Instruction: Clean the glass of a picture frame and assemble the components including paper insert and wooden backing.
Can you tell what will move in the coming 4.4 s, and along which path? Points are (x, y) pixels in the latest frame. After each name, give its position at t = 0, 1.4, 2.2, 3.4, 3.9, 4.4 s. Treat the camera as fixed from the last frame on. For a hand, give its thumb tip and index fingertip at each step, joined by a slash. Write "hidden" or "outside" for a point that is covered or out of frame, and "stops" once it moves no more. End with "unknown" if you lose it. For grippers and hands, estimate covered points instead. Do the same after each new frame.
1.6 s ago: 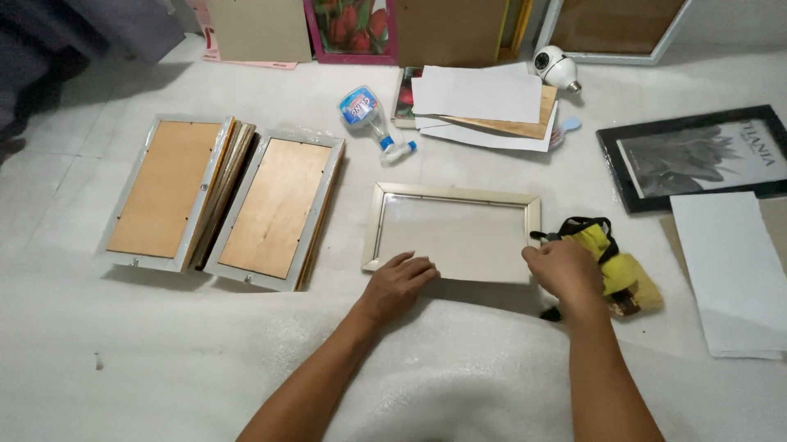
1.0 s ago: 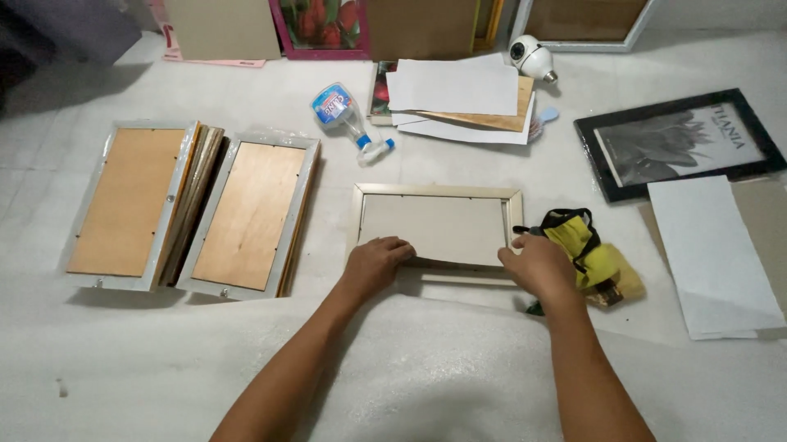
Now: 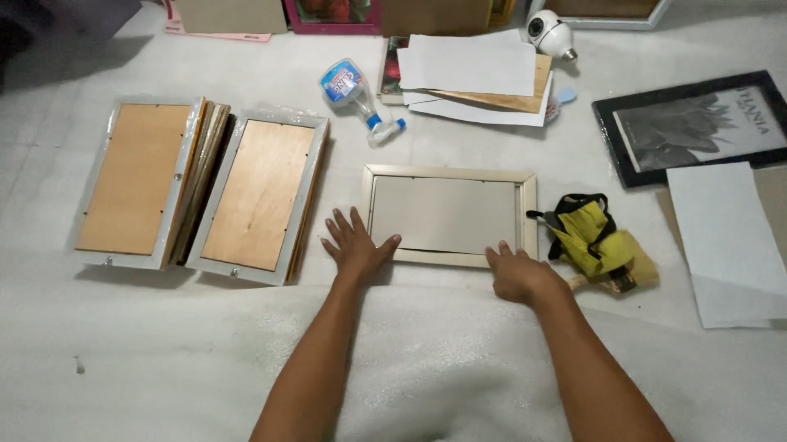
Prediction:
left hand: (400, 236)/(353, 211) (397, 239)/(352, 205) (402, 238)/(353, 204) (392, 235)/(348, 206) (421, 301)/(397, 265) (416, 318)/(410, 311)
right hand: (508, 282)/(491, 250) (498, 274)/(479, 245) (491, 278)/(475, 250) (473, 270)/(478, 241) (482, 280)/(481, 254) (506, 317)/(507, 287)

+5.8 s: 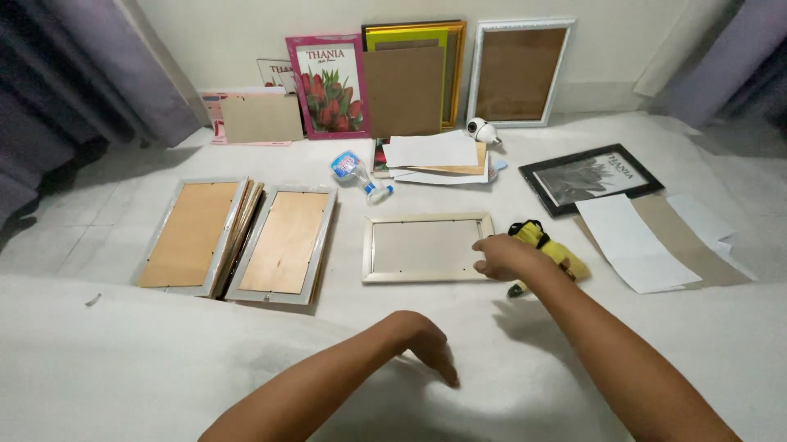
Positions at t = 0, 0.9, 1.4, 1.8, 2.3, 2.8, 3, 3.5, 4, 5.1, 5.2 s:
wooden backing board: (453, 169) (453, 169) (453, 169) (447, 169) (436, 156) (456, 165) (474, 177) (412, 205) (412, 218) (418, 226) (419, 232)
white paper sheet: (430, 151) (430, 151) (430, 151) (430, 151) (425, 142) (398, 148) stops
left hand: (457, 387)/(445, 375) (403, 284)/(357, 255) (401, 298)/(354, 263) (405, 300)/(356, 272) (404, 295)/(356, 268) (400, 295)/(355, 261) (398, 298)/(353, 260) (347, 217)/(346, 219) (352, 224)/(354, 222) (365, 231)/(364, 225) (364, 236)/(363, 228)
right hand: (479, 268)/(477, 250) (471, 256)/(473, 249) (454, 196)/(459, 191) (463, 173)/(463, 177) (465, 155)/(461, 153) (498, 165)/(498, 169) (520, 190)/(514, 192) (475, 225)/(463, 220) (483, 232)/(490, 220) (473, 240)/(479, 236) (472, 244)/(481, 240)

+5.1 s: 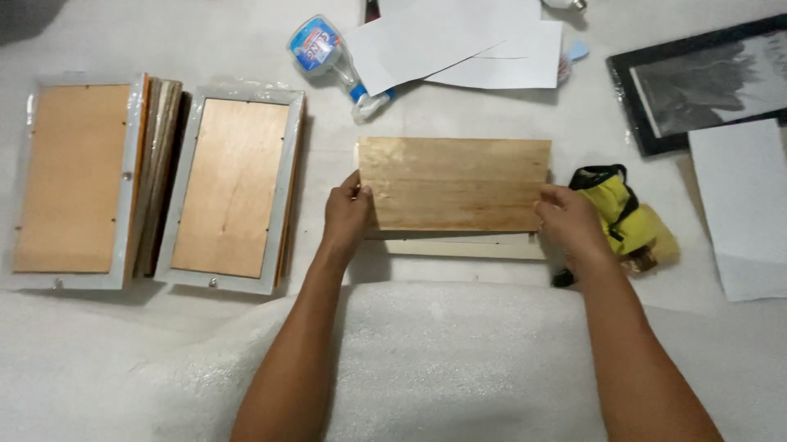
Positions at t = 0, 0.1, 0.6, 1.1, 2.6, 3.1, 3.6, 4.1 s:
wooden backing board: (454, 184) (455, 191) (455, 198) (452, 202) (453, 206) (457, 208) (482, 207) (467, 212)
left hand: (369, 189)/(366, 171) (368, 193)/(365, 173) (369, 206)/(364, 191) (374, 210)/(365, 210) (381, 218)/(366, 207) (371, 221)/(364, 205) (371, 211)/(347, 200) (363, 208)/(353, 207)
right hand: (539, 208)/(544, 193) (534, 212)/(544, 195) (527, 219)/(542, 206) (518, 224)/(535, 213) (532, 227)/(541, 207) (526, 215)/(542, 208) (574, 200)/(576, 197) (552, 201)/(560, 194)

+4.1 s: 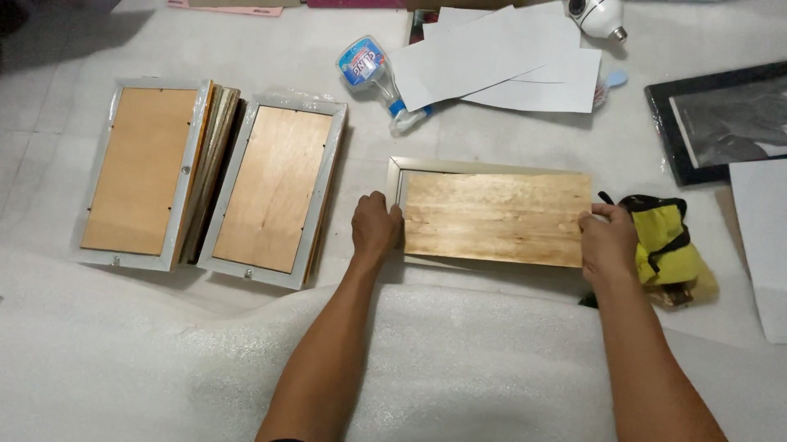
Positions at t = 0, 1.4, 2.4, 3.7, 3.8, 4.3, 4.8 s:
cream picture frame: (480, 215) (480, 215) (480, 215) (485, 221) (486, 223) (494, 223) (482, 226)
wooden backing board: (496, 219) (483, 214) (479, 208) (486, 222) (486, 224) (489, 232) (486, 241)
left hand: (395, 208)/(385, 207) (408, 215)/(387, 182) (421, 224)/(401, 191) (397, 187)/(387, 202) (400, 186)/(387, 203) (448, 188)/(404, 132) (525, 198)/(542, 179)
right hand: (584, 214)/(593, 207) (550, 245)/(569, 222) (549, 235)/(563, 218) (597, 205)/(594, 208) (602, 196)/(599, 204) (609, 205)/(603, 200) (602, 212)/(591, 207)

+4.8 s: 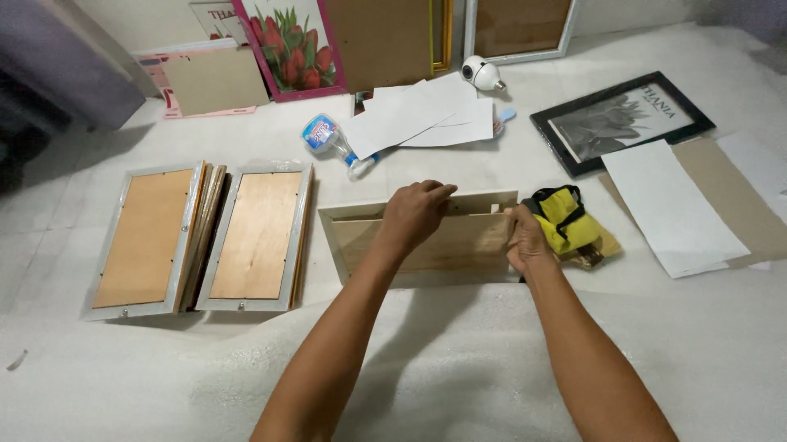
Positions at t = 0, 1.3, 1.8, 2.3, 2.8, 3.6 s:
wooden backing board: (430, 246) (422, 247) (414, 245) (410, 244) (421, 241) (421, 247)
left hand: (447, 204)/(454, 188) (462, 214)/(450, 196) (447, 210)/(426, 174) (343, 253)/(333, 263) (355, 230)/(347, 239) (351, 238)/(345, 240)
right hand: (510, 209)/(504, 209) (490, 204)/(497, 210) (469, 226)/(482, 218) (469, 220)/(485, 220) (478, 232)/(490, 224) (474, 238)/(488, 215)

